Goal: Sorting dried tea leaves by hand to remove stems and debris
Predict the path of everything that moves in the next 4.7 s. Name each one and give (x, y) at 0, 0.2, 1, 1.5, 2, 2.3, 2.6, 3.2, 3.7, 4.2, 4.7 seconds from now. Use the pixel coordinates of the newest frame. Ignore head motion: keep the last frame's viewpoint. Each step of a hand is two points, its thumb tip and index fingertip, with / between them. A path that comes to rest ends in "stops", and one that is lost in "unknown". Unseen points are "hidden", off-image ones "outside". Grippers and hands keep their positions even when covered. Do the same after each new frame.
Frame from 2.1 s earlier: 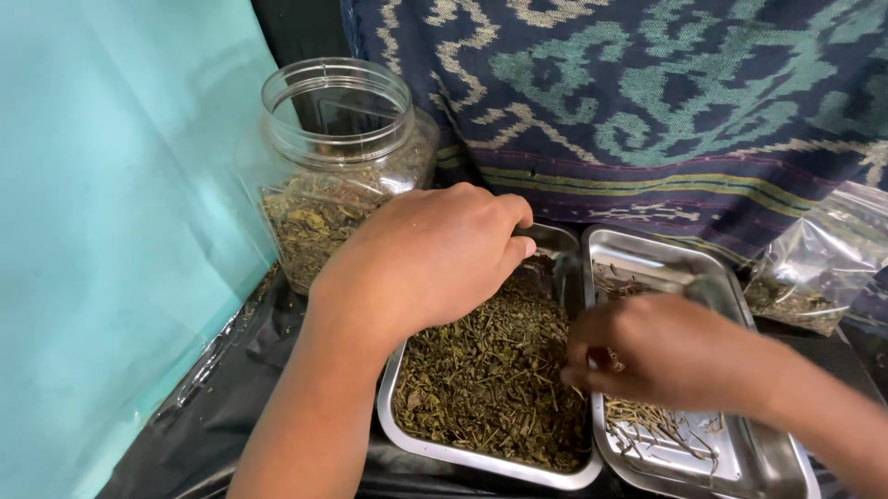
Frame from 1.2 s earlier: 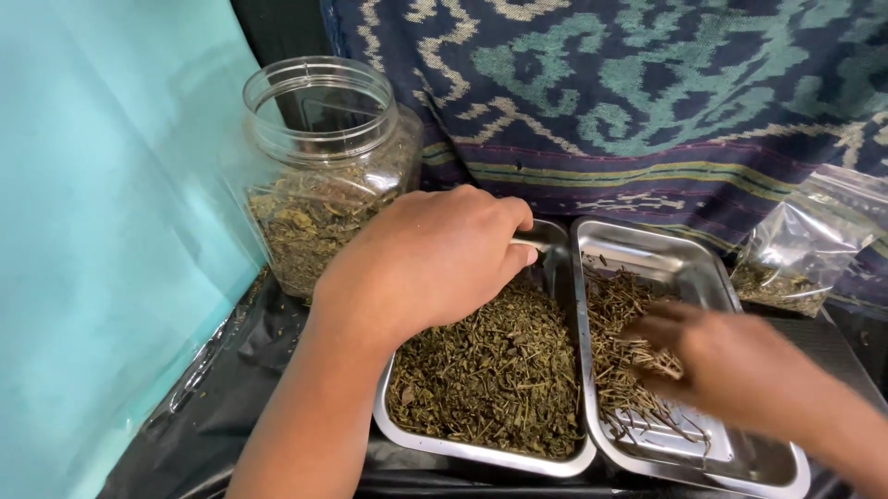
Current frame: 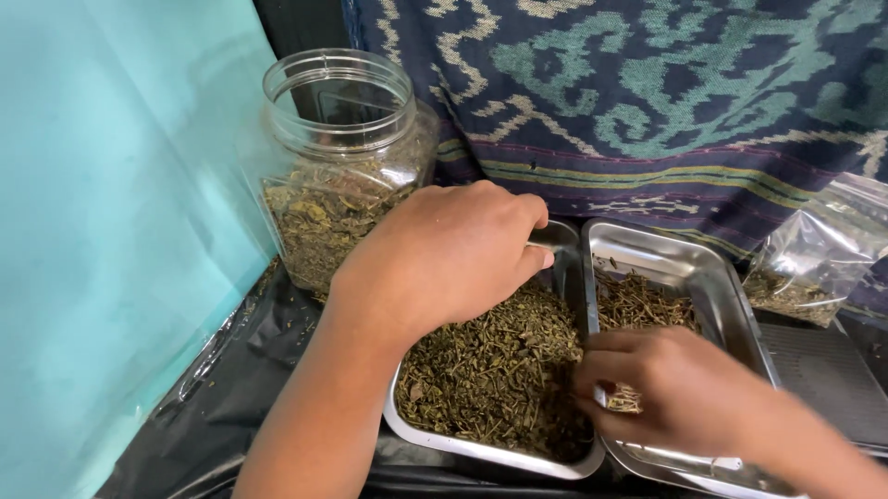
left hand: (545, 250)/(518, 249) (544, 253)/(515, 262) (547, 258)/(520, 255) (546, 259)/(514, 257) (545, 257)/(517, 250) (545, 259)/(513, 256) (545, 260)/(520, 249) (544, 257)/(513, 258) (546, 257)/(519, 247) (548, 261)/(521, 254) (570, 288)/(522, 295)
right hand: (586, 408)/(586, 405) (619, 408)/(603, 384) (563, 391)/(575, 393) (615, 369)/(621, 369) (529, 369)/(533, 354) (625, 364)/(634, 380) (547, 359)/(536, 325) (618, 349)/(613, 350) (512, 365)/(519, 350) (555, 346)/(551, 332) (653, 347)/(634, 330)

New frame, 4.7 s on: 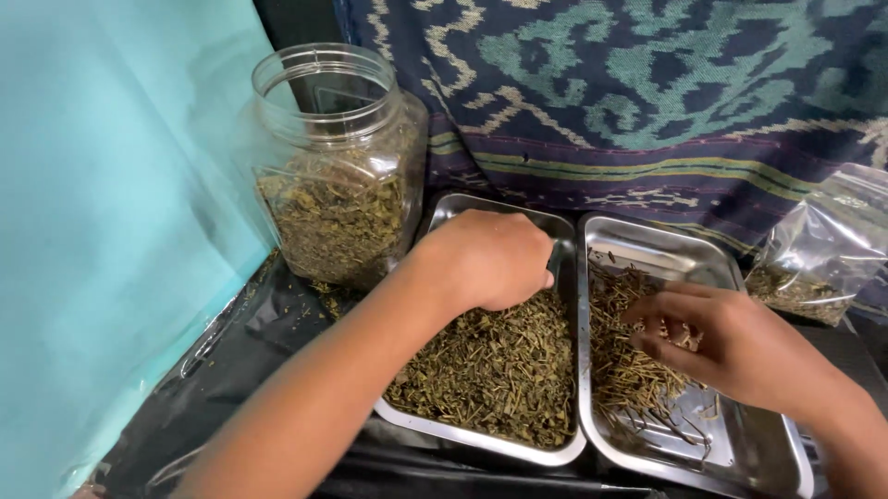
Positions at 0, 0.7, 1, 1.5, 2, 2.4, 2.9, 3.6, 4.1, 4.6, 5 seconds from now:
clump of dried tea leaves: hidden hidden hidden hidden hidden (540, 324) (551, 289) hidden hidden hidden hidden
left hand: (552, 281)/(507, 287) (495, 321)/(469, 314) (529, 293)/(492, 291) (546, 272)/(506, 292) (535, 282)/(501, 307) (540, 268)/(522, 287) (520, 265)/(485, 294) (501, 269)/(506, 265) (498, 259)/(499, 257) (500, 259)/(480, 265) (501, 258)/(479, 271)
right hand: (642, 343)/(625, 326) (583, 354)/(570, 329) (559, 322)/(556, 300) (550, 315)/(549, 295) (532, 384)/(531, 321) (540, 344)/(525, 322) (542, 310)/(523, 284) (551, 314)/(525, 279) (500, 349)/(491, 332) (554, 320)/(551, 321) (592, 334)/(584, 330)

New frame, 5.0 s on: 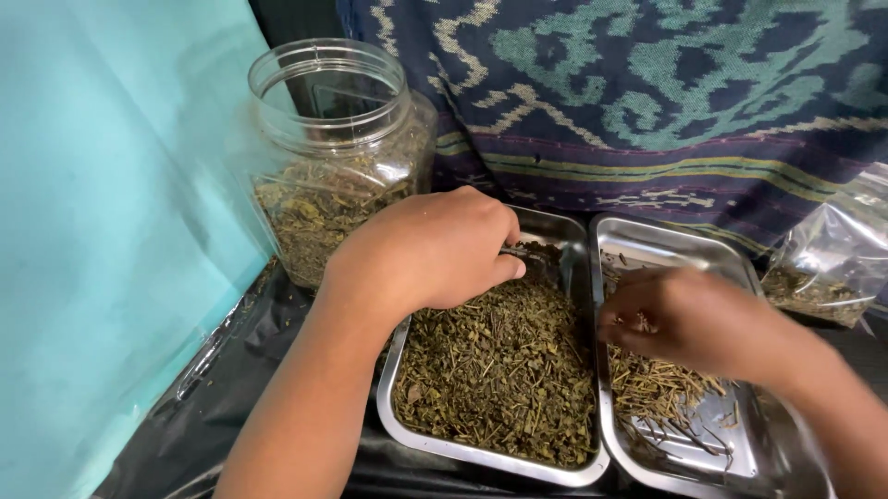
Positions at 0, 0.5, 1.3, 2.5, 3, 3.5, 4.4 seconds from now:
left hand: (519, 269)/(493, 282) (522, 270)/(497, 278) (527, 275)/(501, 281) (528, 277)/(500, 275) (529, 276)/(502, 271) (532, 284)/(504, 281) (532, 283)/(503, 268)
right hand: (609, 341)/(599, 337) (588, 318)/(577, 302) (588, 324)/(574, 320) (533, 429)/(516, 406) (573, 394)/(571, 382) (643, 354)/(624, 324) (529, 339)/(516, 297)

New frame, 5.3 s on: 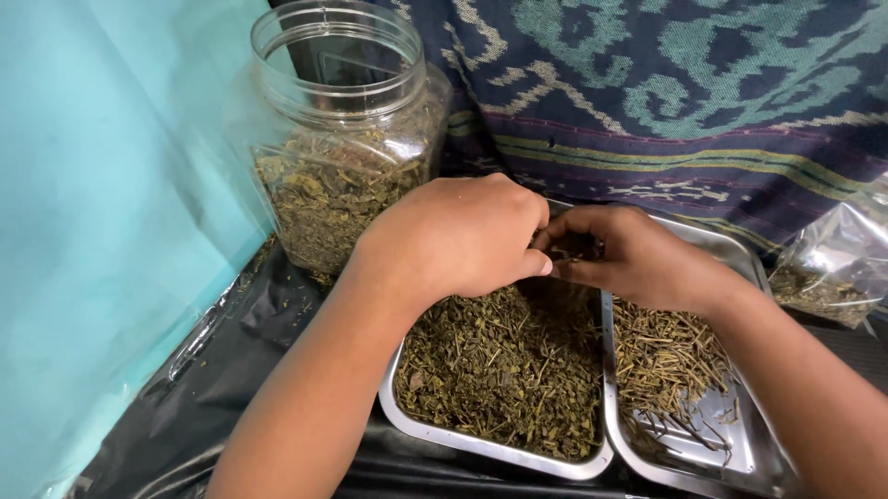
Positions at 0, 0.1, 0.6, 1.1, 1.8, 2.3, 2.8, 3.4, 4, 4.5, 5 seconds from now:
left hand: (548, 268)/(517, 261) (547, 268)/(517, 259) (544, 265)/(520, 253) (544, 265)/(522, 252) (546, 269)/(522, 247) (534, 261)/(521, 250) (541, 247)/(518, 251) (548, 253)/(538, 234) (553, 274)/(528, 269) (555, 283)/(535, 260) (496, 326)/(521, 303)
right hand: (556, 274)/(532, 251) (561, 271)/(536, 252) (563, 286)/(537, 262) (515, 290)/(508, 275) (522, 267)/(515, 263) (522, 278)/(508, 266) (615, 311)/(567, 284) (604, 349)/(593, 338) (589, 362)/(588, 349) (598, 340)/(595, 326) (710, 353)/(685, 323)

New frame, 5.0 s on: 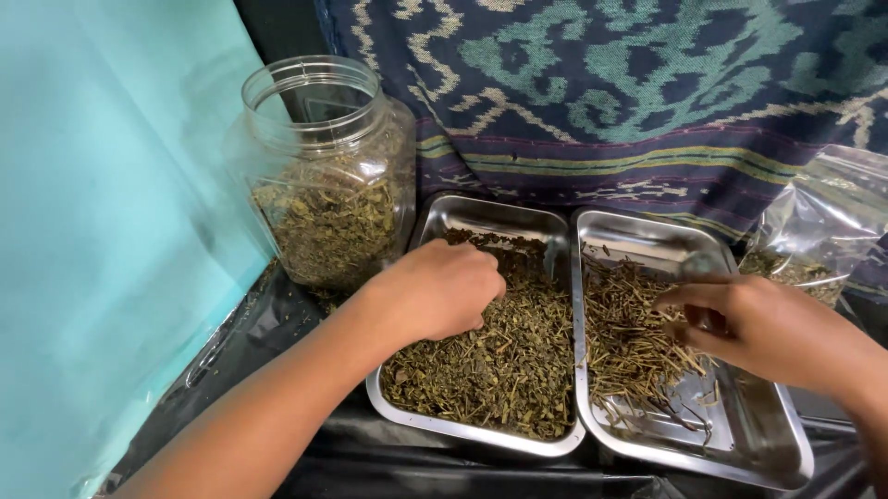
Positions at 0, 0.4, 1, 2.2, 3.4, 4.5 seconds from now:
pinch of dried tea leaves: hidden (504, 280) (388, 58) hidden hidden hidden
left hand: (471, 319)/(495, 298) (498, 282)/(495, 282) (374, 75)/(377, 64) (460, 328)/(455, 332) (486, 307)/(485, 300) (523, 298)/(499, 322)
right hand: (678, 335)/(656, 310) (642, 333)/(631, 307) (533, 250)/(516, 240) (508, 360)/(506, 337) (677, 325)/(695, 337) (639, 340)/(630, 327)

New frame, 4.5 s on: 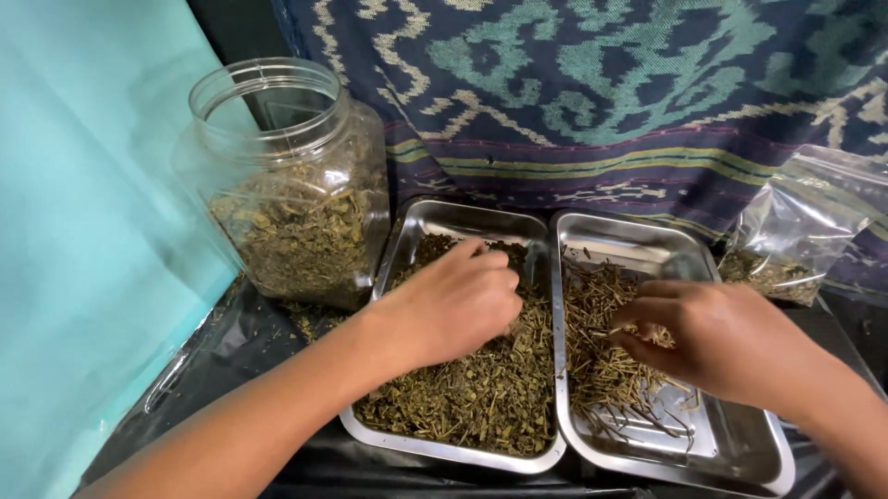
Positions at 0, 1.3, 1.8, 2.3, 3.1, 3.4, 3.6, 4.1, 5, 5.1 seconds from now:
pinch of dried tea leaves: hidden hidden hidden hidden hidden hidden (485, 275) (490, 274) (355, 64) (314, 56)
left hand: (500, 305)/(477, 330) (262, 107)/(283, 114) (328, 76)/(326, 54) (443, 274)/(433, 289) (451, 289)/(441, 319) (466, 274)/(440, 309) (474, 279)/(449, 287) (483, 277)/(453, 285) (362, 84)/(362, 81) (311, 75)/(304, 73)
right hand: (618, 344)/(610, 331) (582, 326)/(578, 319) (644, 345)/(632, 319) (487, 283)/(480, 273) (644, 307)/(631, 298) (588, 317)/(572, 297) (542, 335)/(523, 310) (527, 319)/(520, 288) (579, 336)/(567, 308) (564, 339)/(553, 318)

